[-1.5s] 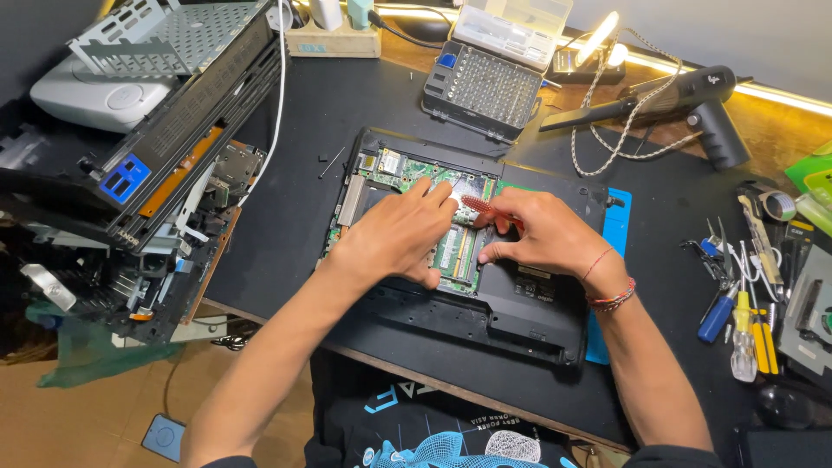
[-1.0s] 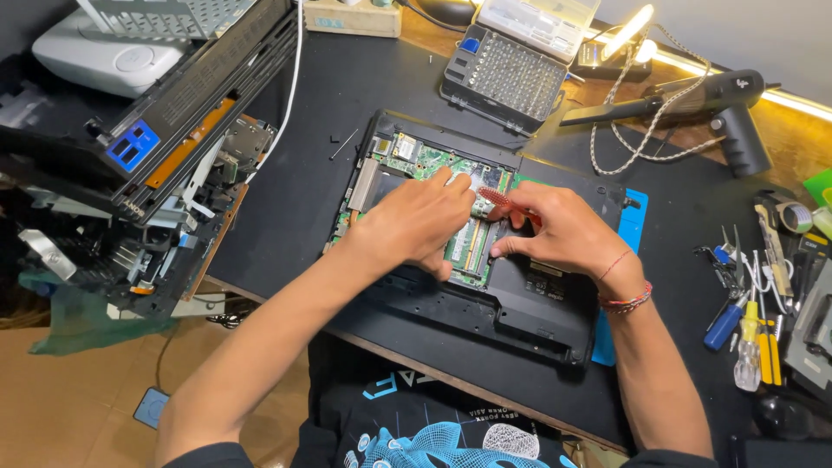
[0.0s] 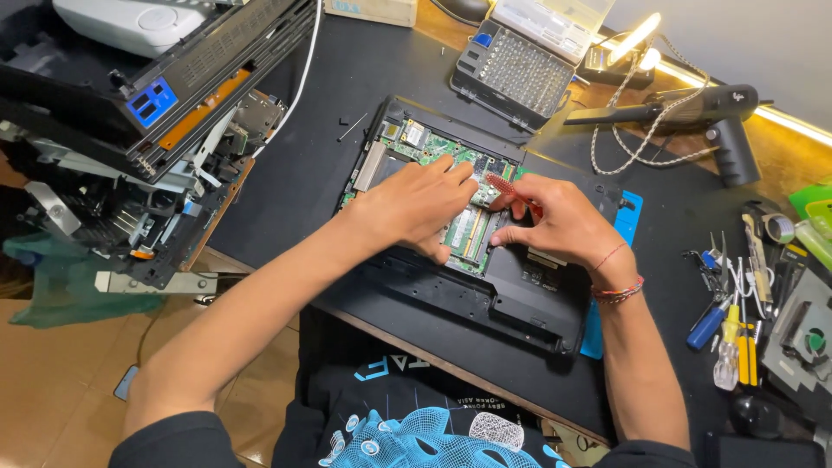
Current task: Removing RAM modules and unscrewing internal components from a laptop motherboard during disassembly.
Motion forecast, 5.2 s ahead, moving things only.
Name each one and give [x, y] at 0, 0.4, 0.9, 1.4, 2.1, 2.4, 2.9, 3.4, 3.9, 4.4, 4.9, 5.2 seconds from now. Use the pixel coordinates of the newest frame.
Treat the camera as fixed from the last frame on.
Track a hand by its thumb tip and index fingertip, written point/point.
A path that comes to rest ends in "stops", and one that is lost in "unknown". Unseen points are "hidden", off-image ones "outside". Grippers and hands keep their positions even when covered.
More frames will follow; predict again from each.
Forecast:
red toothbrush: [520, 199] [520, 196] [519, 196] [520, 196] [523, 199] [511, 218] [506, 219] [543, 200] [545, 199] [532, 197] [522, 188] [522, 188]
left hand: [437, 258]/[454, 195] [435, 261]/[459, 192] [435, 255]/[442, 201] [441, 224]/[447, 204] [441, 253]/[448, 204] [440, 255]/[446, 205] [440, 256]/[444, 202] [439, 255]/[444, 205] [439, 254]/[442, 205] [438, 243]/[451, 191] stops
right hand: [486, 246]/[503, 213] [487, 246]/[501, 213] [488, 243]/[501, 212] [487, 243]/[500, 212] [491, 242]/[504, 206] [498, 244]/[496, 221] [498, 246]/[492, 218] [533, 200]/[523, 175] [546, 209]/[536, 170] [536, 205]/[532, 178] [480, 253]/[477, 230] [479, 247]/[483, 225]

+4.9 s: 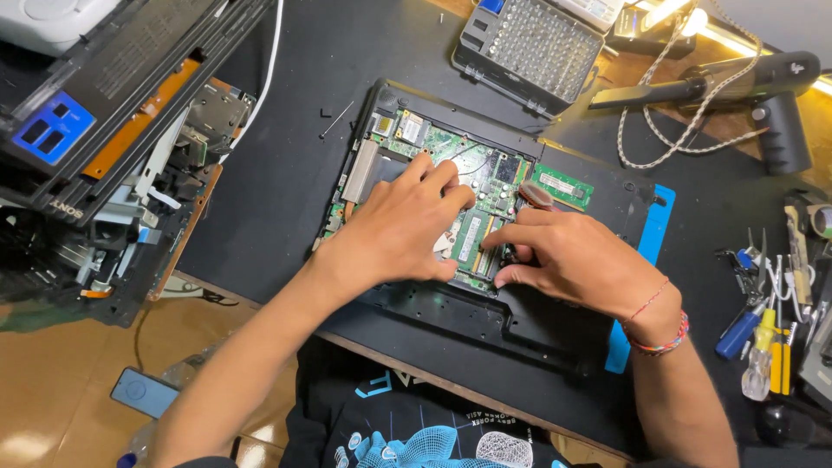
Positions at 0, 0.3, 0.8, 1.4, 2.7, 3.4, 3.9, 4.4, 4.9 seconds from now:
left hand: [444, 261]/[453, 211] [445, 264]/[458, 206] [445, 262]/[456, 205] [444, 265]/[457, 204] [443, 265]/[455, 209] [436, 243]/[443, 228] [419, 246]/[421, 231] [419, 220]/[405, 237] [433, 243]/[417, 240]
right hand: [492, 284]/[488, 254] [492, 275]/[495, 247] [492, 274]/[506, 239] [493, 272]/[507, 243] [492, 273]/[507, 241] [493, 276]/[509, 244] [492, 276]/[507, 244] stops

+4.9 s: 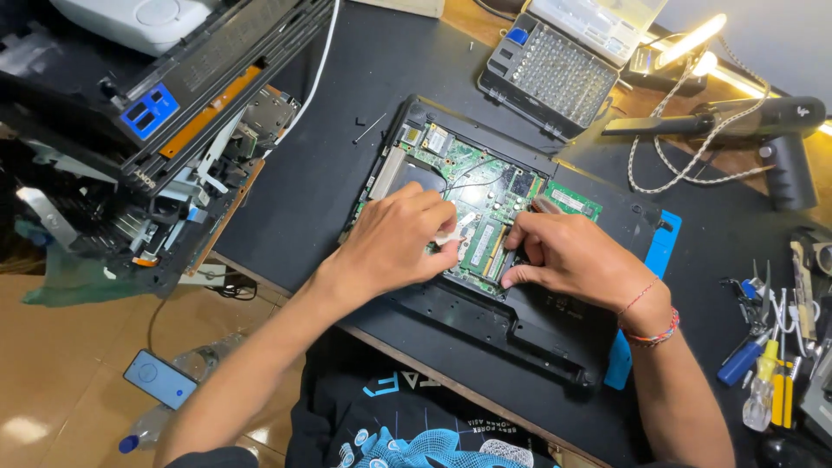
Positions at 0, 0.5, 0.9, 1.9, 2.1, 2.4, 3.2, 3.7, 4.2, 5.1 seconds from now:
left hand: [451, 241]/[437, 236] [451, 231]/[443, 234] [448, 226]/[438, 241] [400, 217]/[409, 219] [391, 215]/[408, 220] [389, 222]/[405, 224] stops
right hand: [502, 286]/[515, 253] [496, 285]/[503, 246] [494, 287]/[504, 249] [477, 272]/[479, 240] [447, 258]/[444, 237] [448, 240]/[452, 238] [426, 236]/[435, 245] [422, 235]/[429, 241] [433, 235]/[435, 244] [481, 221]/[467, 224]

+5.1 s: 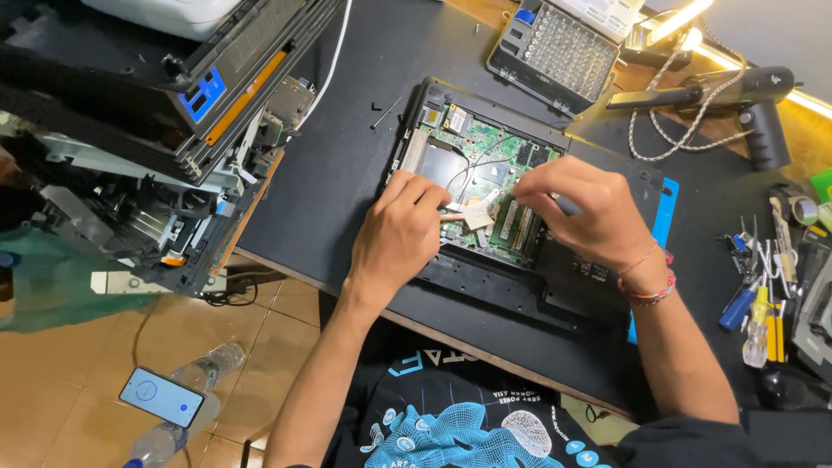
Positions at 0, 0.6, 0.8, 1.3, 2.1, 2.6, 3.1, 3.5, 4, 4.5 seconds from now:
blue-handled screwdriver: [738, 307] [738, 307] [738, 307] [738, 307] [738, 307] [738, 307] [738, 307] [751, 302] [680, 285] [633, 236]
left hand: [425, 204]/[443, 204] [470, 205]/[458, 194] [480, 211]/[461, 193] [475, 180]/[490, 176] [671, 224]/[704, 230] [705, 267]/[712, 264] [714, 303]/[725, 299] [711, 301]/[722, 301] [747, 272]/[770, 260] [609, 215]/[601, 218]
right hand: [522, 193]/[512, 195] [565, 164]/[552, 169] [576, 163]/[565, 163] [656, 156]/[638, 144] outside outside/[829, 292] [780, 321]/[787, 321] [769, 317]/[787, 314] [718, 316]/[719, 294] [638, 241]/[632, 216]

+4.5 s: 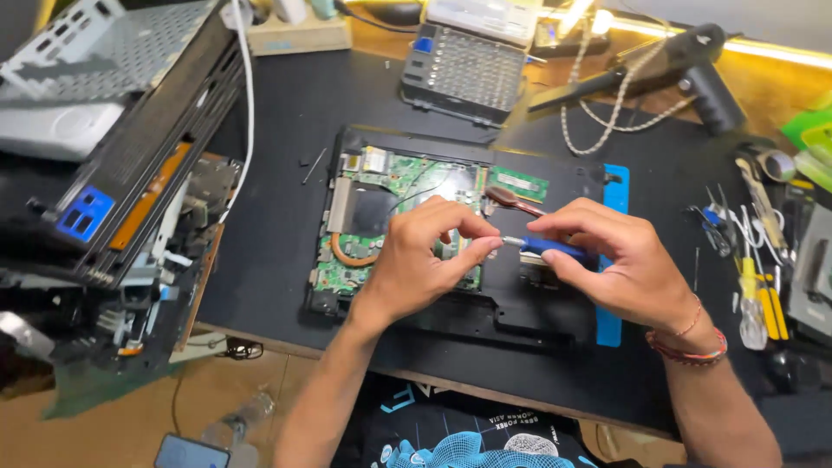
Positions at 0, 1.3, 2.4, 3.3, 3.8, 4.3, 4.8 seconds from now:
blue-handled screwdriver: [549, 248] [440, 193] [424, 209] [419, 210] [422, 213] [425, 209] [425, 204]
left hand: [496, 241]/[490, 245] [363, 229]/[376, 223] [433, 215]/[422, 211] [425, 212]/[410, 208] [437, 213]/[418, 208] [445, 218]/[429, 198] [434, 209]/[431, 196]
right hand: [545, 257]/[533, 232] [420, 202]/[426, 188] [427, 195]/[406, 199] [409, 208]/[402, 204] [410, 217]/[415, 202] [424, 206]/[417, 202] [427, 199]/[405, 200]

